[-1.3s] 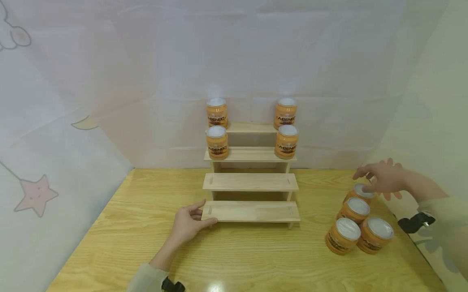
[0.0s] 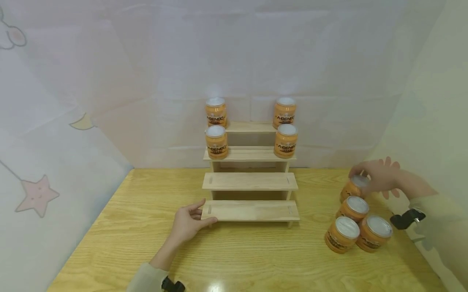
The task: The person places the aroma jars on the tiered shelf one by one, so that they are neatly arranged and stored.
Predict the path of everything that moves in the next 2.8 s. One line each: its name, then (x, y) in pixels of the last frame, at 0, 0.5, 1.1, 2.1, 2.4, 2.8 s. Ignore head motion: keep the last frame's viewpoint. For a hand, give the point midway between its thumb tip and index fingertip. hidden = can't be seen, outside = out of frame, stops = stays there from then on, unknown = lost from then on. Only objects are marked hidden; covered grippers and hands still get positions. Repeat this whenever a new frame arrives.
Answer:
orange aroma jar: (354, 189) (347, 179) (330, 177) (278, 176) (263, 174) (244, 172)
right hand: (347, 184) (339, 173) (323, 171) (272, 169) (256, 168) (238, 169)

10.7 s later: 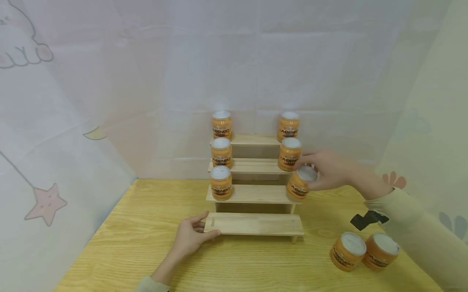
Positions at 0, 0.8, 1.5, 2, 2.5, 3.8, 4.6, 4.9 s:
orange aroma jar: (301, 183) (292, 184) stops
orange aroma jar: (348, 251) (348, 251) (348, 251) (348, 251) (348, 251) (346, 251) (335, 239) (327, 228)
right hand: (293, 177) (284, 177) (284, 177) (285, 178) (302, 173) (338, 249) (331, 234) (321, 221)

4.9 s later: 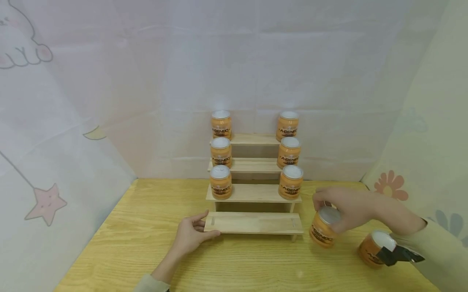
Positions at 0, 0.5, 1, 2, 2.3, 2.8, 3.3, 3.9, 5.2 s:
orange aroma jar: (325, 226) (302, 213) (275, 204) (234, 203) (226, 206) (221, 213) stops
right hand: (319, 220) (293, 204) (267, 195) (229, 198) (221, 203) (213, 209) (210, 212) (206, 211) (219, 202)

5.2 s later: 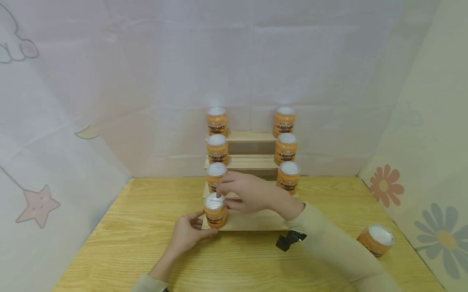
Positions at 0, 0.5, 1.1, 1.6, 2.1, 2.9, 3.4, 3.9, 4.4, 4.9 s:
orange aroma jar: (376, 241) (376, 241) (376, 241) (376, 241) (376, 241) (373, 245) (369, 244) (352, 226) (330, 212) (311, 210)
right hand: (216, 200) (271, 183) (327, 193) (349, 210) (359, 225) (363, 236) (361, 234) (342, 213) (320, 203) (303, 201)

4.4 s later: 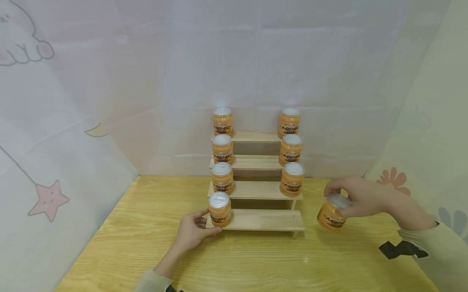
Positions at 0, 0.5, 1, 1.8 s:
orange aroma jar: (334, 212) (315, 209) (301, 209) (293, 212)
right hand: (324, 204) (307, 202) (292, 203) (285, 207)

